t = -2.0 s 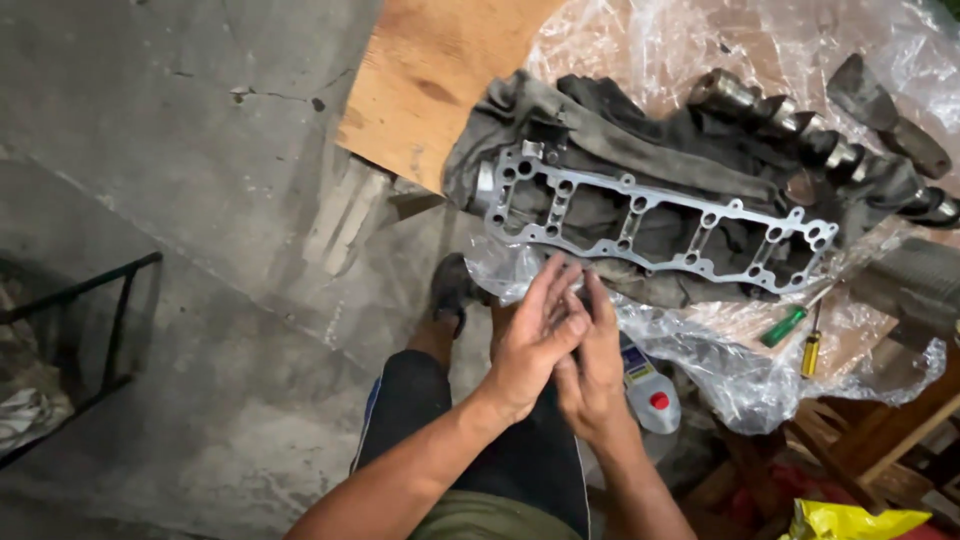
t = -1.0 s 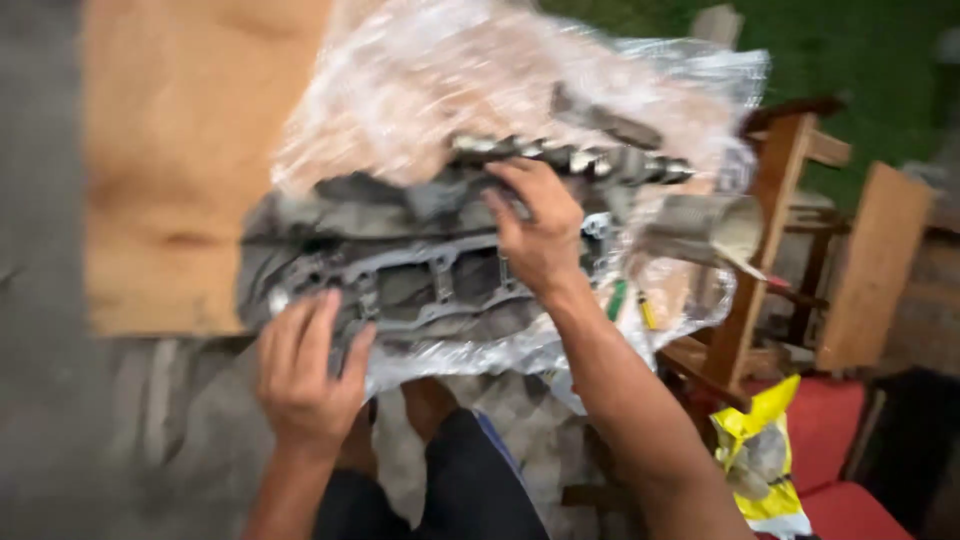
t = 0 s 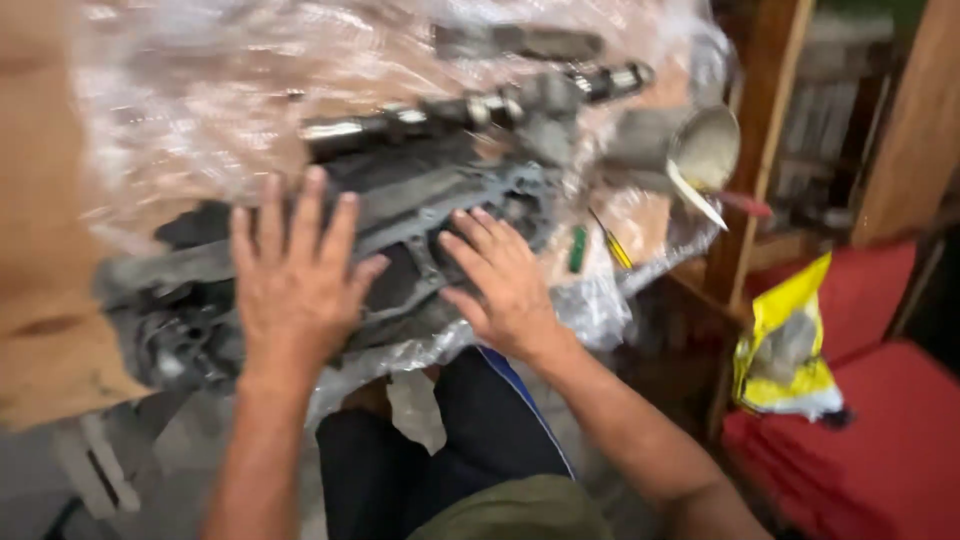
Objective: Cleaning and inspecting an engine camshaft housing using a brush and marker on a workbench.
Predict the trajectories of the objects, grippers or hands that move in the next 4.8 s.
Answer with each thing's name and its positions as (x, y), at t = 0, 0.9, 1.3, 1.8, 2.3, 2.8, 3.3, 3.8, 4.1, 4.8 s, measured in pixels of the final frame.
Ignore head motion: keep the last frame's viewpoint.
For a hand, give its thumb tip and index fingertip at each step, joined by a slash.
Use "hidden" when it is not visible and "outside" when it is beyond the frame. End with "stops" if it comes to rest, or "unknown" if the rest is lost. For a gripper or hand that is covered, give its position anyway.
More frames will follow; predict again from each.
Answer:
plastic bag of steel wool: (783, 348) (783, 348) (783, 348) (783, 348) (788, 342) (816, 385) (775, 403) (575, 452) (505, 488) (479, 462)
left hand: (387, 257)/(351, 197) (562, 498)/(584, 463) (610, 467)/(625, 437) (753, 417)/(767, 398) (797, 359)/(799, 355) (838, 372)/(830, 351) (785, 418)/(813, 396) (587, 490)/(557, 444) outside/(465, 481) (452, 491)/(356, 426)
right hand: (443, 288)/(446, 238) (708, 483)/(761, 489) (726, 424)/(728, 420) (785, 375)/(805, 374) (781, 378)/(795, 371) (845, 409)/(865, 404) (829, 408)/(830, 388) (604, 460)/(608, 446) (514, 530)/(510, 481) (456, 507)/(413, 451)

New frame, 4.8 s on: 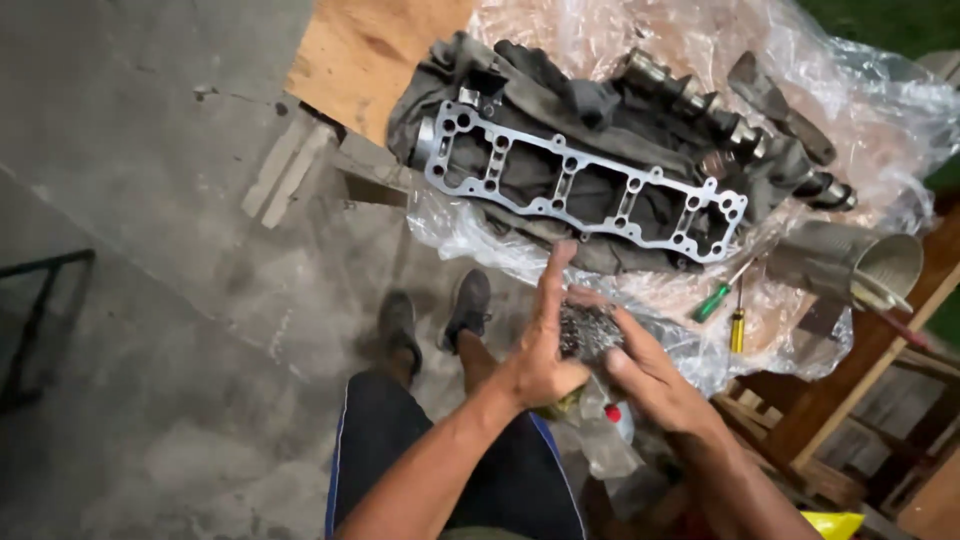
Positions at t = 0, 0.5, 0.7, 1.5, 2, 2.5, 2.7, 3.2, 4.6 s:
aluminium camshaft housing: (578, 183) (578, 183) (576, 194) (589, 207) (587, 210) (586, 204) stops
plastic bag of steel wool: (588, 368) (682, 166) (713, 135) (690, 100) (693, 103) (686, 97) (682, 98) (680, 96) (681, 105)
left hand: (573, 358)/(556, 238) (561, 256)/(550, 205) (516, 174)/(526, 154) (528, 218)/(523, 147) (526, 186)/(513, 145) (521, 211)/(516, 149) (526, 212)/(523, 152) (505, 164)/(506, 143) (521, 191)/(517, 147)
right hand: (596, 354)/(575, 296) (646, 174)/(653, 132) (569, 145)/(583, 125) (560, 143)/(578, 130) (570, 139)/(588, 143) (562, 143)/(576, 137) stops

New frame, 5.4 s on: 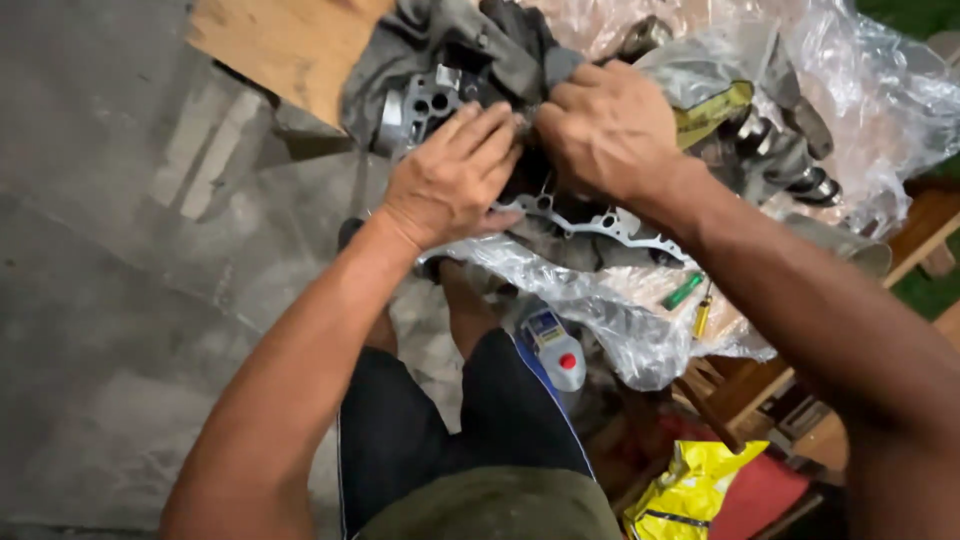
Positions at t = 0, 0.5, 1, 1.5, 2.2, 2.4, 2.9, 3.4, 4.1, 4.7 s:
aluminium camshaft housing: (552, 187) (548, 182) (550, 182) (547, 182) (560, 177) (561, 176) (577, 177) stops
plastic bag of steel wool: (693, 105) (697, 111) (707, 109) (708, 106) (872, 158) (890, 186) (805, 319) (690, 397) (685, 397) (633, 389)
left hand: (526, 213)/(520, 143) (524, 211)/(520, 137) (527, 212)/(524, 134) (525, 213)/(523, 137) (530, 218)/(524, 138) (532, 216)/(524, 139) (549, 218)/(571, 118) (551, 227)/(557, 165) (680, 270)/(708, 201) (598, 266)/(630, 187)
right hand: (548, 128)/(569, 136) (550, 142)/(568, 139) (562, 132)/(582, 142) (557, 128)/(581, 140) (708, 139)/(727, 173) (702, 133)/(728, 150) (891, 290)/(910, 274) (709, 364)/(718, 359) (698, 367)/(713, 352) (661, 358)/(672, 347)

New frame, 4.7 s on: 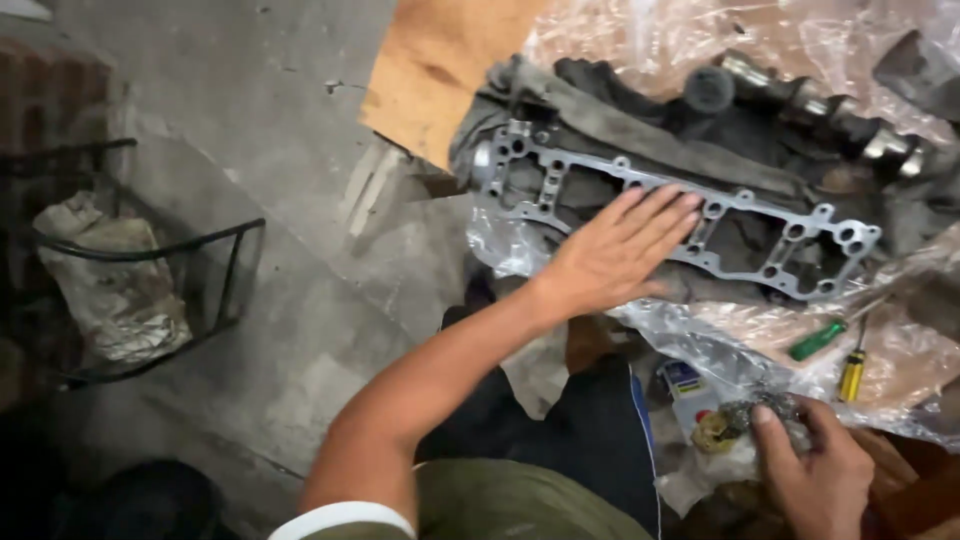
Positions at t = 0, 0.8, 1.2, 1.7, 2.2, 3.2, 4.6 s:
plastic bag of steel wool: (727, 442) (507, 387) (515, 359) (450, 262) (512, 218) (437, 327) (598, 263)
left hand: (673, 295)/(698, 215) (483, 206)/(489, 134) (437, 183)/(446, 182) (442, 154)/(473, 107) (441, 157)/(487, 146) (455, 125)/(499, 113) (513, 158)/(537, 89)
right hand: (764, 413)/(787, 404) (515, 355)/(541, 335) (532, 326)/(552, 306) (463, 227)/(485, 207) (466, 141)/(475, 128) (444, 283)/(468, 276) (529, 154)/(543, 145)

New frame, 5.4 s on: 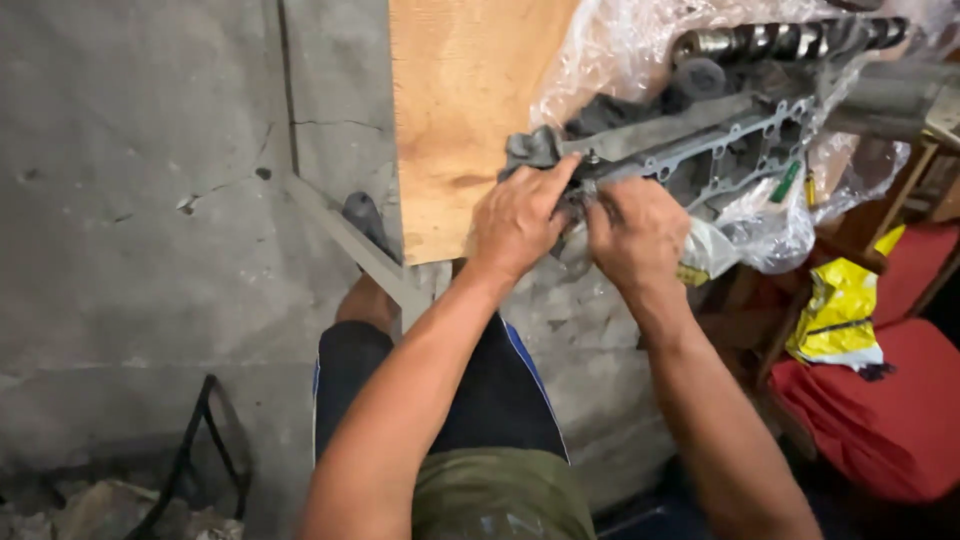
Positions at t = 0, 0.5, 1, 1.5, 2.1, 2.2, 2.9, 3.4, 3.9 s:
aluminium camshaft housing: (693, 162) (703, 164) (710, 175) (704, 162) (650, 192) (660, 196) (671, 187) (712, 177) (709, 189)
plastic bag of steel wool: (698, 252) (720, 248) (717, 251) (710, 246) (780, 168) (759, 94) (619, 30) stops
left hand: (569, 211)/(574, 157) (572, 214)/(574, 155) (578, 220)/(580, 159) (576, 217)/(581, 158) (581, 217)/(572, 161) (582, 217)/(571, 162) (578, 219)/(563, 148) (594, 188)/(594, 171) (605, 231)/(607, 160)
right hand: (595, 201)/(598, 196) (613, 197)/(622, 192) (603, 198)/(610, 185) (598, 196)/(612, 198) (808, 122)/(826, 102) (757, 42)/(779, 42) (776, 49)/(817, 15) (675, 200)/(683, 189) (851, 192)/(860, 184)

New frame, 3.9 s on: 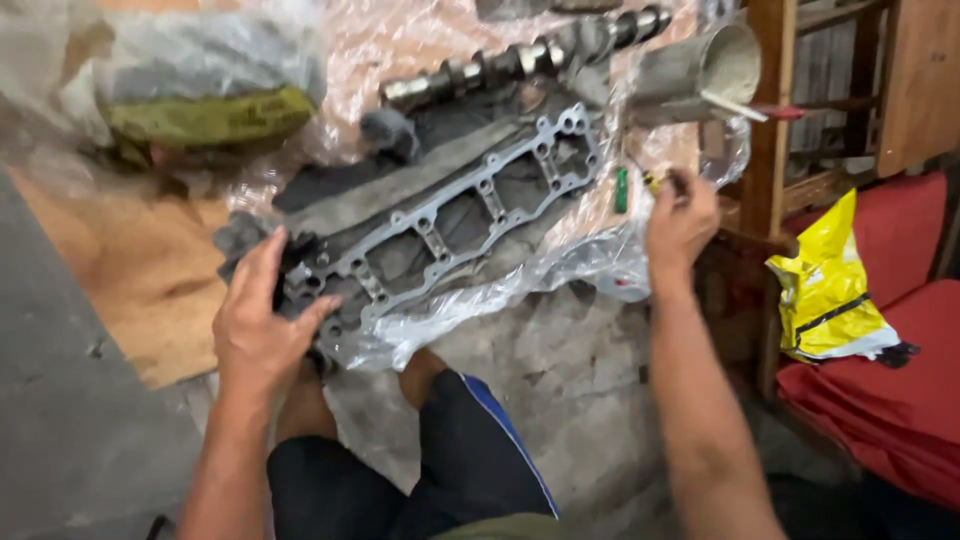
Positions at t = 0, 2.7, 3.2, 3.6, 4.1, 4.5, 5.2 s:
aluminium camshaft housing: (447, 228) (445, 201) (445, 201) (445, 201) (445, 201) (448, 211) (454, 216)
red-handled brush: hidden hidden hidden (626, 173) (371, 232) (382, 235) (432, 251)
left hand: (337, 302)/(282, 232) (267, 218)/(259, 216) (267, 216)/(258, 215) (273, 212)/(255, 217) (265, 220)/(258, 214) (342, 356)/(250, 242) (343, 326)/(288, 265)

